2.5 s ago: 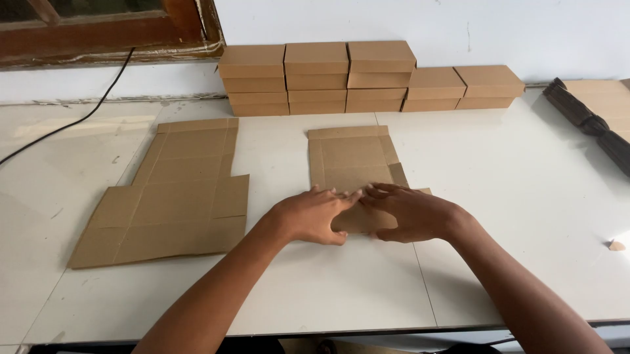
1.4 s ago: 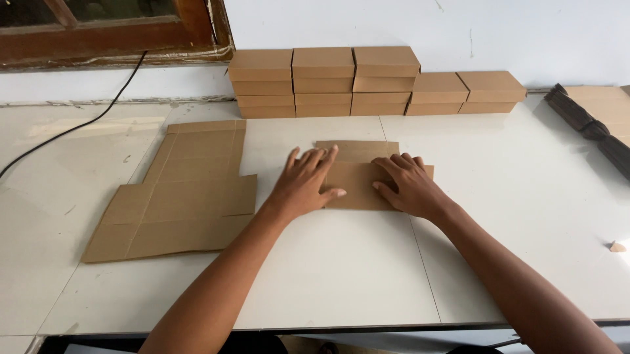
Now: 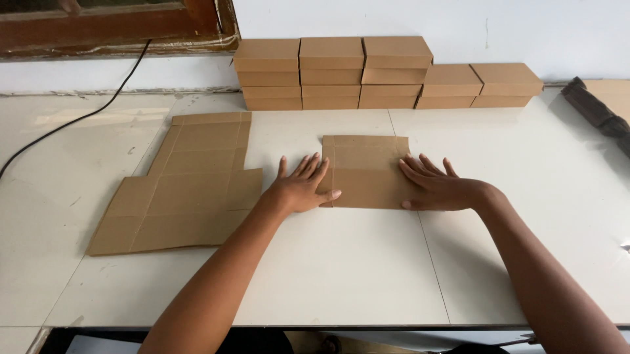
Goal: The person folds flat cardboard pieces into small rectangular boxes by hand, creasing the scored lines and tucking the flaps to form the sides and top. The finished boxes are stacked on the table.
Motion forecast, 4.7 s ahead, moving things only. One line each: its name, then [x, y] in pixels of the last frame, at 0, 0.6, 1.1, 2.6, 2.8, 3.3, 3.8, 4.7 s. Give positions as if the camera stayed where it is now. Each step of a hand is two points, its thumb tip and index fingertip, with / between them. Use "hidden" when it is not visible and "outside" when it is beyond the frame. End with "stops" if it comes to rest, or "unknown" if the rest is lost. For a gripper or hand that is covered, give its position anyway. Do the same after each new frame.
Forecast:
flat brown cardboard box blank: [367, 177] [370, 176] [370, 176] [372, 212] [383, 225] [382, 231] [378, 231] [387, 228]
left hand: [341, 191]/[326, 161] [349, 195]/[335, 161] [368, 204]/[356, 165] [384, 290]/[414, 243] [394, 313]/[426, 263] [370, 194]/[375, 159] [348, 177]/[343, 158] [331, 159]/[324, 166]
right hand: [398, 207]/[402, 165] [399, 203]/[401, 163] [380, 211]/[382, 163] [389, 168]/[398, 137] [374, 159]/[383, 127] [364, 173]/[360, 158] [364, 165]/[362, 159] [386, 163]/[386, 156]

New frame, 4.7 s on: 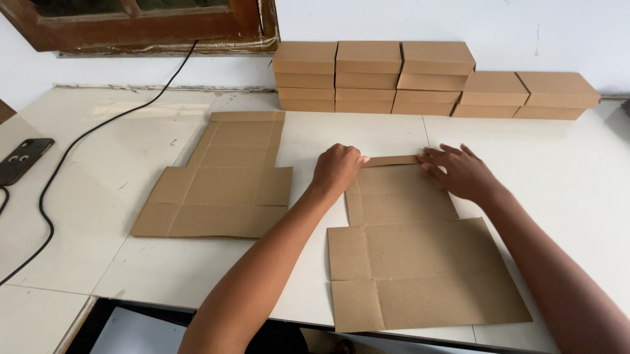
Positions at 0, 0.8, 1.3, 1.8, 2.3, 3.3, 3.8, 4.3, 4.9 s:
flat brown cardboard box blank: [415, 234] [405, 222] stops
left hand: [362, 159]/[354, 166] [380, 167]/[378, 160] [377, 204]/[390, 176] [387, 206]/[391, 178] [386, 189]/[377, 163] [392, 201]/[388, 166] [383, 206]/[382, 172] [373, 173]/[376, 156] [359, 164]/[361, 144]
right hand: [419, 167]/[419, 159] [437, 160]/[432, 160] [427, 204]/[418, 198] [393, 192]/[389, 170] [408, 197]/[413, 168] [406, 205]/[408, 161] [405, 210]/[414, 167] [421, 173]/[417, 154] [345, 350]/[306, 299]

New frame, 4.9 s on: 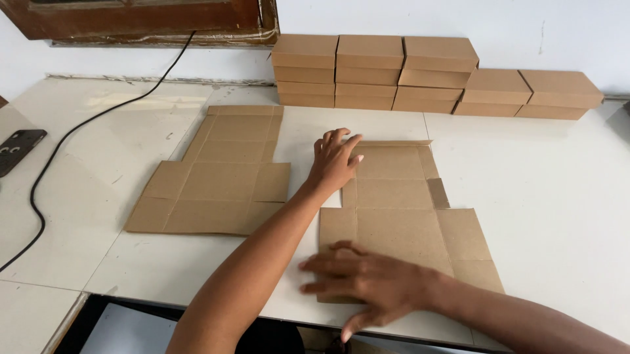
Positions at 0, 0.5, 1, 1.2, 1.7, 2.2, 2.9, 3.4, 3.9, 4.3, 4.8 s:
flat brown cardboard box blank: [400, 218] [409, 211] [398, 209] [397, 204] [413, 211] [414, 212] [412, 212] [413, 211] [406, 208] [410, 208] [414, 207]
left hand: [358, 158]/[360, 137] [368, 164]/[372, 147] [358, 160]/[363, 147] [377, 194]/[382, 166] [366, 252]/[392, 191] [369, 253]/[395, 191] [354, 254]/[390, 194] [348, 243]/[371, 183] [367, 207]/[347, 181] [376, 224]/[386, 190] [381, 229]/[388, 197]
right hand: [342, 342]/[303, 291] [342, 312]/[358, 292] [405, 286]/[395, 284] [393, 274]/[389, 275] [382, 273]/[393, 253] [375, 254]/[402, 240] [385, 267]/[401, 247] [382, 268]/[397, 251] [381, 247]/[401, 251] [380, 254]/[406, 254] [407, 236]/[389, 235]

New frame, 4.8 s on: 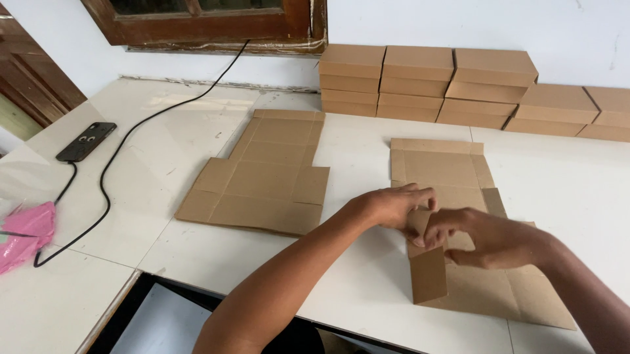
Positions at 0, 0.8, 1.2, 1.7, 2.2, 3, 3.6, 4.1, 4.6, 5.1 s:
left hand: [419, 245]/[428, 213] [394, 243]/[427, 198] [443, 288]/[464, 191] [428, 270]/[436, 196] [423, 211]/[434, 195] [400, 215]/[394, 184] [388, 212]/[409, 178] [390, 211]/[422, 182] [399, 210]/[416, 198] [404, 201]/[440, 199]
right hand: [448, 255]/[428, 252] [418, 232]/[438, 234] [428, 225]/[429, 221] [416, 260]/[434, 231] [425, 261]/[420, 218] [419, 276]/[414, 228] [420, 278]/[416, 229] [422, 278]/[416, 229] [420, 277]/[414, 229] [416, 276]/[411, 228]

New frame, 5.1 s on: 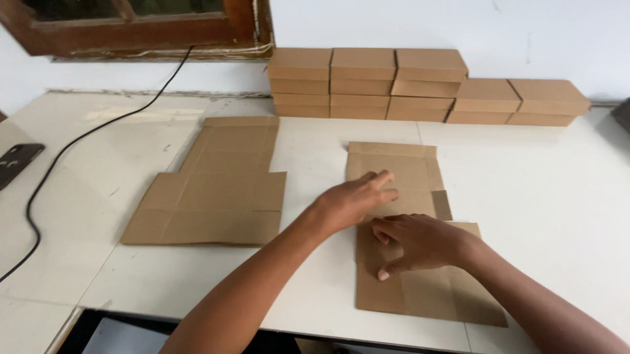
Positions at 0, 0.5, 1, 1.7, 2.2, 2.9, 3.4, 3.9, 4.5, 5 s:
left hand: [362, 204]/[396, 199] [377, 185]/[375, 155] [372, 194]/[365, 148] [370, 182]/[348, 137] [342, 163]/[335, 138] [348, 159]/[320, 140] [357, 173]/[329, 150] [348, 170]/[337, 139] [356, 163]/[335, 134] [343, 148]/[337, 127]
right hand: [378, 279]/[370, 230] [381, 280]/[375, 235] [389, 286]/[373, 213] [384, 286]/[362, 216] [389, 293]/[357, 221] stops

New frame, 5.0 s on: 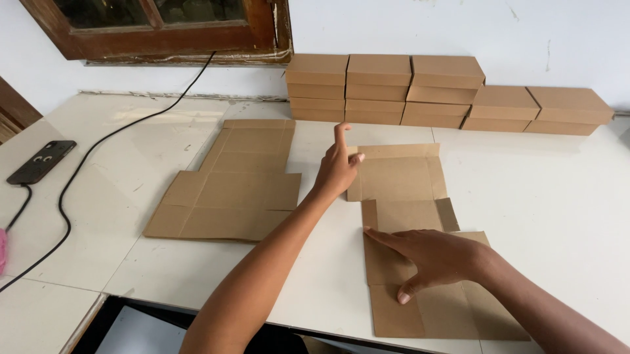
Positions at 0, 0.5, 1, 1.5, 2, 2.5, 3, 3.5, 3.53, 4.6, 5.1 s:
flat brown cardboard box blank: [417, 237] [417, 238] [417, 238] [417, 241] [418, 241] [416, 240] [415, 239] [418, 241] [417, 241] [426, 246] [427, 251]
left hand: [357, 155]/[352, 134] [361, 165]/[343, 132] [372, 182]/[382, 168] [375, 190]/[369, 156] [378, 186]/[377, 156] [359, 162]/[358, 141] [363, 174]/[337, 162] [375, 174]/[365, 157] [375, 174]/[365, 157] [393, 182]/[394, 168] [390, 191]/[391, 176]
right hand: [401, 303]/[369, 227] [397, 303]/[368, 228] [397, 302]/[366, 227] [393, 301]/[365, 237] [364, 246]/[366, 200] [364, 247]/[364, 203] [364, 245]/[364, 201] [363, 247]/[362, 202] [363, 247]/[361, 201] [431, 161]/[440, 141] [419, 178]/[409, 163]

